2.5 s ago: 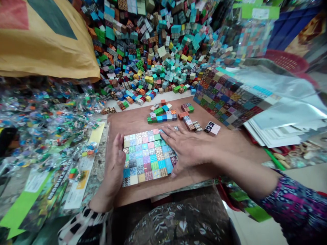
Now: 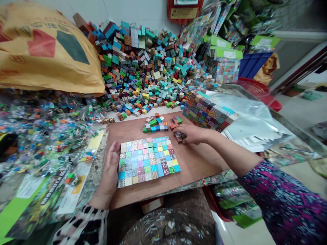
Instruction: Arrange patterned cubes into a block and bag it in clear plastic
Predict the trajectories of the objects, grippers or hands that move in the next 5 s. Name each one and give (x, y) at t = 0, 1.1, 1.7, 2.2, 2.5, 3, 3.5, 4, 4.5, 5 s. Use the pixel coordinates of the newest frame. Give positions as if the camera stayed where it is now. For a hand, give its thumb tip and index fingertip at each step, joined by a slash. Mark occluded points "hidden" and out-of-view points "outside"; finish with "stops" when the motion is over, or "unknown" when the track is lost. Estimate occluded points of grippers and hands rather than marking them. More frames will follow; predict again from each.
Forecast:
brown and white cube cluster: (180, 136) (182, 146) (184, 148) (184, 148) (184, 148) (184, 148) (184, 148) (184, 149) (193, 158) (192, 158)
orange brick cube pair: (173, 127) (173, 127) (173, 126) (178, 132) (177, 134) (186, 138) hidden hidden hidden hidden
right hand: (183, 142)/(172, 134) (183, 152)/(177, 143) (176, 129)/(174, 126) (177, 134)/(177, 134) (181, 131)/(178, 132) (186, 139)/(185, 142) (182, 157)/(179, 141) (181, 155)/(177, 144) (193, 161)/(188, 145) (193, 140)/(187, 138)

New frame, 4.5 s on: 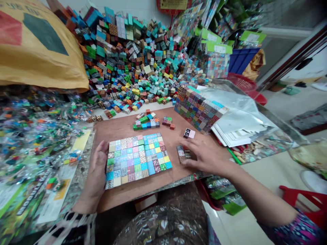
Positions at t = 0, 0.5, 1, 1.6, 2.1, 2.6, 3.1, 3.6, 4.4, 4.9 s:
brown and white cube cluster: (184, 154) (184, 154) (184, 154) (183, 153) (188, 154) (187, 151) (191, 153) (191, 155) (167, 163) (153, 165)
black and pink cube cluster: (190, 134) (185, 136) (181, 141) (180, 140) (185, 141) (184, 142) (185, 142) (183, 143) (162, 149) (147, 151)
right hand: (184, 157)/(179, 141) (184, 137)/(178, 134) (182, 141)/(171, 136) (177, 164)/(171, 140) (184, 154)/(190, 138) (183, 149)/(186, 138) (189, 155)/(186, 134) (194, 162)/(178, 138) (170, 172)/(155, 141) (155, 175)/(141, 147)

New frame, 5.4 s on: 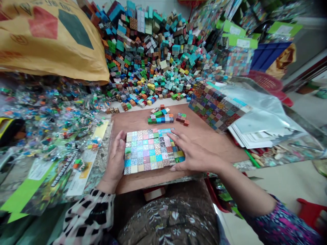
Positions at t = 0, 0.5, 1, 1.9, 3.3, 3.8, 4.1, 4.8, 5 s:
green and maroon cube cluster: (181, 118) (181, 118) (181, 118) (181, 118) (181, 118) (180, 117) (178, 113) (165, 127) (164, 129)
right hand: (171, 171)/(165, 134) (162, 170)/(157, 138) (162, 170)/(160, 136) (155, 167)/(158, 143) (170, 135)/(168, 126) (179, 118)/(178, 114) (176, 117)/(175, 110) (166, 128)/(158, 124) (171, 137)/(166, 130)

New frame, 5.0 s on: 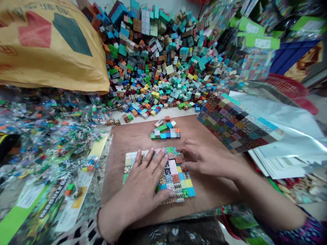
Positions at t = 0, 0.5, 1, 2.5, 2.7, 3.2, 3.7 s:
right hand: (180, 163)/(173, 153) (185, 148)/(185, 148) (169, 130)/(168, 128) (166, 136)/(164, 131) (166, 136)/(164, 132) (165, 137)/(164, 131) (172, 140)/(170, 129)

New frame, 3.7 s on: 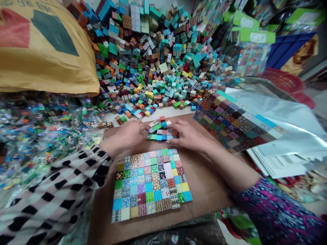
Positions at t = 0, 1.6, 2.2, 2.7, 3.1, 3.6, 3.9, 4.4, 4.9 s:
left hand: (148, 134)/(151, 132) (153, 132)/(156, 133) (152, 132)/(157, 131) (155, 142)/(160, 138) (157, 137)/(158, 137) (157, 133)/(157, 134) (155, 131)/(154, 132) (156, 140)/(160, 136) (152, 144)/(156, 140)
right hand: (168, 141)/(166, 130) (167, 123)/(165, 121) (173, 123)/(170, 122) (169, 142)/(166, 134) (170, 142)/(165, 134) (170, 142)/(165, 134) (172, 142)/(167, 131) (169, 143)/(165, 135) (166, 142)/(165, 136)

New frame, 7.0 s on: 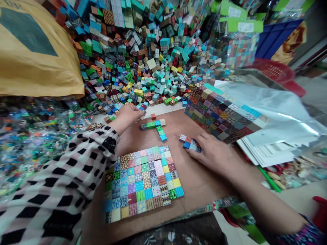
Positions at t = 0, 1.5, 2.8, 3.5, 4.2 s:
green, teal and cream cube strip: (153, 124) (162, 123) hidden hidden hidden
left hand: (146, 115)/(144, 117) (156, 132)/(160, 130) (160, 134)/(163, 132) (163, 135)/(163, 132) (163, 137)/(166, 130)
right hand: (189, 148)/(194, 145) (171, 129)/(174, 131) (168, 127)/(167, 128) (171, 130)/(174, 133) (171, 126)/(170, 128)

